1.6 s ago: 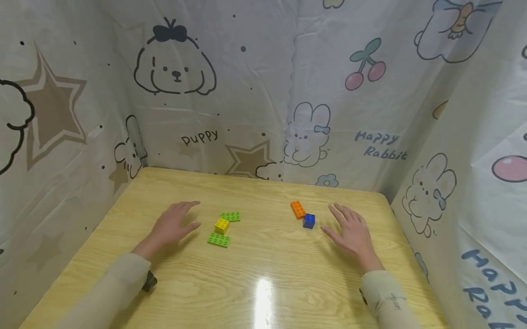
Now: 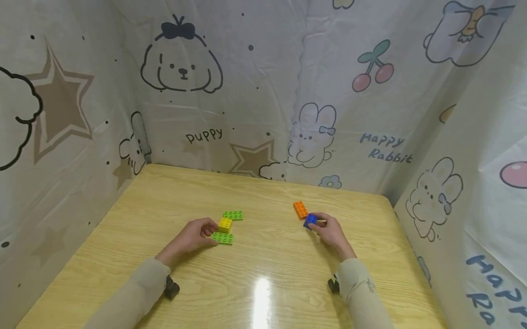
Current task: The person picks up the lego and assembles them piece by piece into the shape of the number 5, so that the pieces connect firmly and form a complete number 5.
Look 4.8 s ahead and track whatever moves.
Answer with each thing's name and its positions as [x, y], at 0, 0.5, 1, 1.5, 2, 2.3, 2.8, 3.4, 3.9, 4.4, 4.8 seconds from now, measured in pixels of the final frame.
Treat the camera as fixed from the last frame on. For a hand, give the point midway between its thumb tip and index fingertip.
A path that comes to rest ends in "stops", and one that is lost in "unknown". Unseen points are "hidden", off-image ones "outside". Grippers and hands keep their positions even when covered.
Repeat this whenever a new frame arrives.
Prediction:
green lego plate: [222, 238] [225, 240] [234, 242] [244, 240] [251, 237] [255, 236] [260, 236] stops
blue lego brick: [310, 220] [310, 221] [304, 219] [296, 218] [287, 222] [281, 223] [272, 226] [269, 228] stops
yellow lego brick: [225, 225] [225, 226] [231, 223] [237, 220] [243, 218] [247, 216] [252, 215] stops
left hand: [219, 234] [222, 238] [231, 240] [241, 237] [247, 235] [251, 234] [256, 233] stops
right hand: [309, 217] [308, 217] [302, 215] [294, 215] [286, 218] [280, 220] [271, 223] [267, 227] stops

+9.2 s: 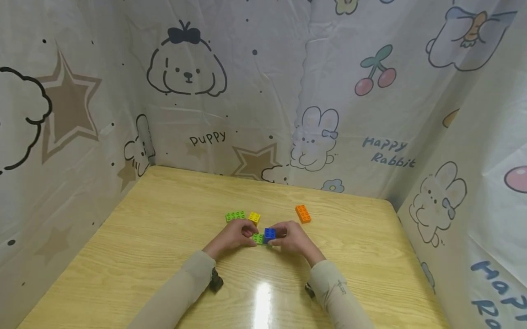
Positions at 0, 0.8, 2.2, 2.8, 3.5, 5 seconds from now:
orange lego brick: [303, 214] [303, 214] [303, 213] [303, 213] [302, 213] [289, 213]
right hand: [268, 235] [268, 232] [304, 210] [302, 214] [303, 213] [291, 214]

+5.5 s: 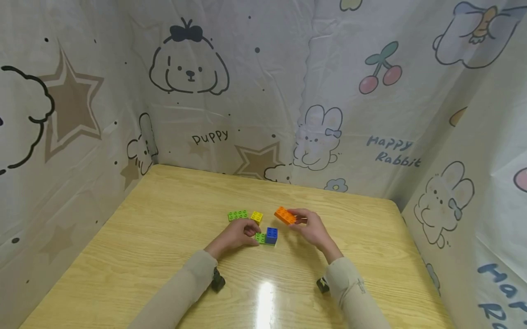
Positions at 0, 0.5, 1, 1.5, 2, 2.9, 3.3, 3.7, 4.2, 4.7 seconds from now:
orange lego brick: [285, 216] [276, 219] [271, 225] [270, 227] stops
right hand: [288, 217] [278, 220] [273, 224] [272, 227] stops

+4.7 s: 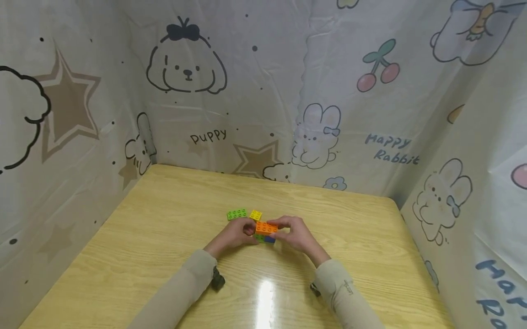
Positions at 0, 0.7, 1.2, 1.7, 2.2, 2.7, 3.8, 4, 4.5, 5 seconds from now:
left hand: [258, 234] [258, 234] [258, 235] [258, 235] [258, 235] [258, 235] [257, 230] [253, 218] [253, 209] [256, 212]

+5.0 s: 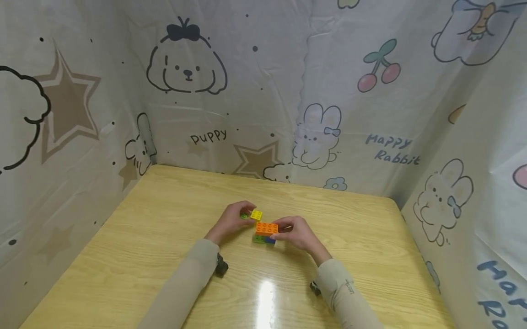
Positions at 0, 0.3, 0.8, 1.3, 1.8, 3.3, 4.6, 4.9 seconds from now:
left hand: [256, 213] [257, 215] [257, 214] [256, 208] [256, 206] [263, 218] stops

